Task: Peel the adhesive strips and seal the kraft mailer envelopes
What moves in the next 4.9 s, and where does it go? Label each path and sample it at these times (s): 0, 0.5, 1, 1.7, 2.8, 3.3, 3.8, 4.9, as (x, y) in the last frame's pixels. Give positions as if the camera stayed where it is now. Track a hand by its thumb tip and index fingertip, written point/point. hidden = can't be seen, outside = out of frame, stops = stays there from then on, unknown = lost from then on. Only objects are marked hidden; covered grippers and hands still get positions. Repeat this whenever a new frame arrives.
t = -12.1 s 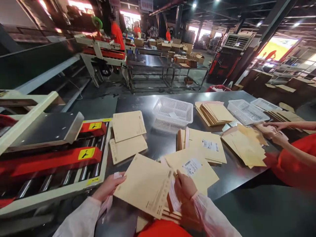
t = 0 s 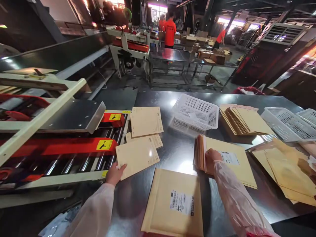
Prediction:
flat tan printed card sleeve: (137, 157) (132, 211) hidden hidden hidden hidden hidden hidden
flat tan printed card sleeve: (154, 140) (154, 140) (154, 140) (154, 140) (154, 140) (145, 142) (134, 163) (145, 200)
labelled kraft bubble mailer: hidden (191, 190) (176, 204) (178, 205) stops
labelled kraft bubble mailer: hidden (224, 159) (224, 159) (224, 159) (224, 159) (224, 159) (228, 162) (193, 210)
bunch of white backing strips: hidden hidden hidden (106, 207) (120, 205) (117, 197) (114, 189) (112, 227)
left hand: (127, 164)/(123, 166) (120, 199)/(121, 198) unknown

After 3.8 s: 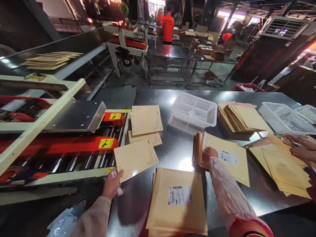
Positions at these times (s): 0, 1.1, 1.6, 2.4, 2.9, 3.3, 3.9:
flat tan printed card sleeve: (136, 160) (147, 193) hidden hidden hidden hidden hidden
labelled kraft bubble mailer: (226, 158) (191, 203) (182, 210) (188, 205) (188, 202) (179, 202) (179, 202)
bunch of white backing strips: (118, 184) (117, 218) (122, 197) (134, 210) (142, 190) (134, 180) hidden
left hand: (125, 169)/(123, 169) (136, 195)/(138, 195) (152, 177)/(155, 175) (169, 192)/(168, 185) (169, 197)/(169, 201) (140, 152)/(134, 152) unknown
right hand: (204, 152)/(204, 154) (167, 209)/(165, 195) (159, 217)/(157, 201) (170, 209)/(167, 196) (170, 206)/(167, 193) (171, 191)/(168, 182) (203, 156)/(203, 156)

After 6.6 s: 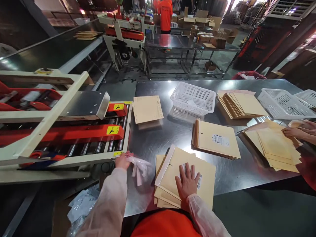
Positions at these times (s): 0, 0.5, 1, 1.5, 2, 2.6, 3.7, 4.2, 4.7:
flat tan printed card sleeve: (148, 109) (148, 109) (148, 109) (148, 107) (150, 127) hidden hidden hidden hidden
labelled kraft bubble mailer: (187, 178) (188, 177) (187, 176) (176, 171) (176, 171) hidden hidden hidden hidden
labelled kraft bubble mailer: (218, 139) (218, 139) (218, 139) (218, 137) (215, 141) (186, 173) (185, 179) (187, 177) (187, 175)
bunch of white backing strips: (139, 167) (136, 180) (133, 193) (144, 130) (127, 151) (143, 193) hidden (140, 164) hidden
left hand: (135, 149)/(138, 149) (176, 163)/(175, 160) (159, 196)/(157, 201) (142, 116)/(136, 116) (136, 133)/(134, 133) (160, 170)/(160, 172) (163, 151)/(163, 150) (133, 142)/(131, 146) (173, 159)/(172, 160)
right hand: (177, 176)/(180, 166) (174, 178)/(172, 169) (173, 175)/(173, 167) (193, 140)/(193, 138) (198, 139)/(197, 139) (170, 167)/(169, 164) (172, 176)/(175, 164) (175, 172)/(176, 163) (175, 171)/(172, 164)

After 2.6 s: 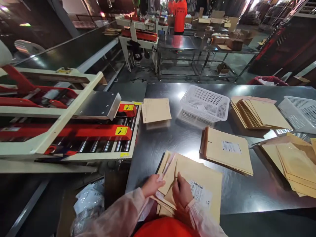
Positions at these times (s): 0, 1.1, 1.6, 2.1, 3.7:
flat tan printed card sleeve: (157, 110) (157, 110) (157, 110) (157, 110) (164, 148)
labelled kraft bubble mailer: (194, 188) (192, 194) (195, 192) (194, 190) (192, 192)
labelled kraft bubble mailer: (228, 149) (228, 149) (228, 149) (228, 149) (219, 152)
bunch of white backing strips: (147, 205) hidden (146, 172) hidden (143, 170)
left hand: (166, 182)/(166, 183) (170, 160)/(170, 159) (140, 147)/(138, 152) (180, 170)/(179, 170) (151, 147)/(147, 148)
right hand: (176, 180)/(175, 175) (178, 189)/(182, 175) (181, 184)/(183, 174) (182, 183)/(179, 175) (203, 152)/(201, 151)

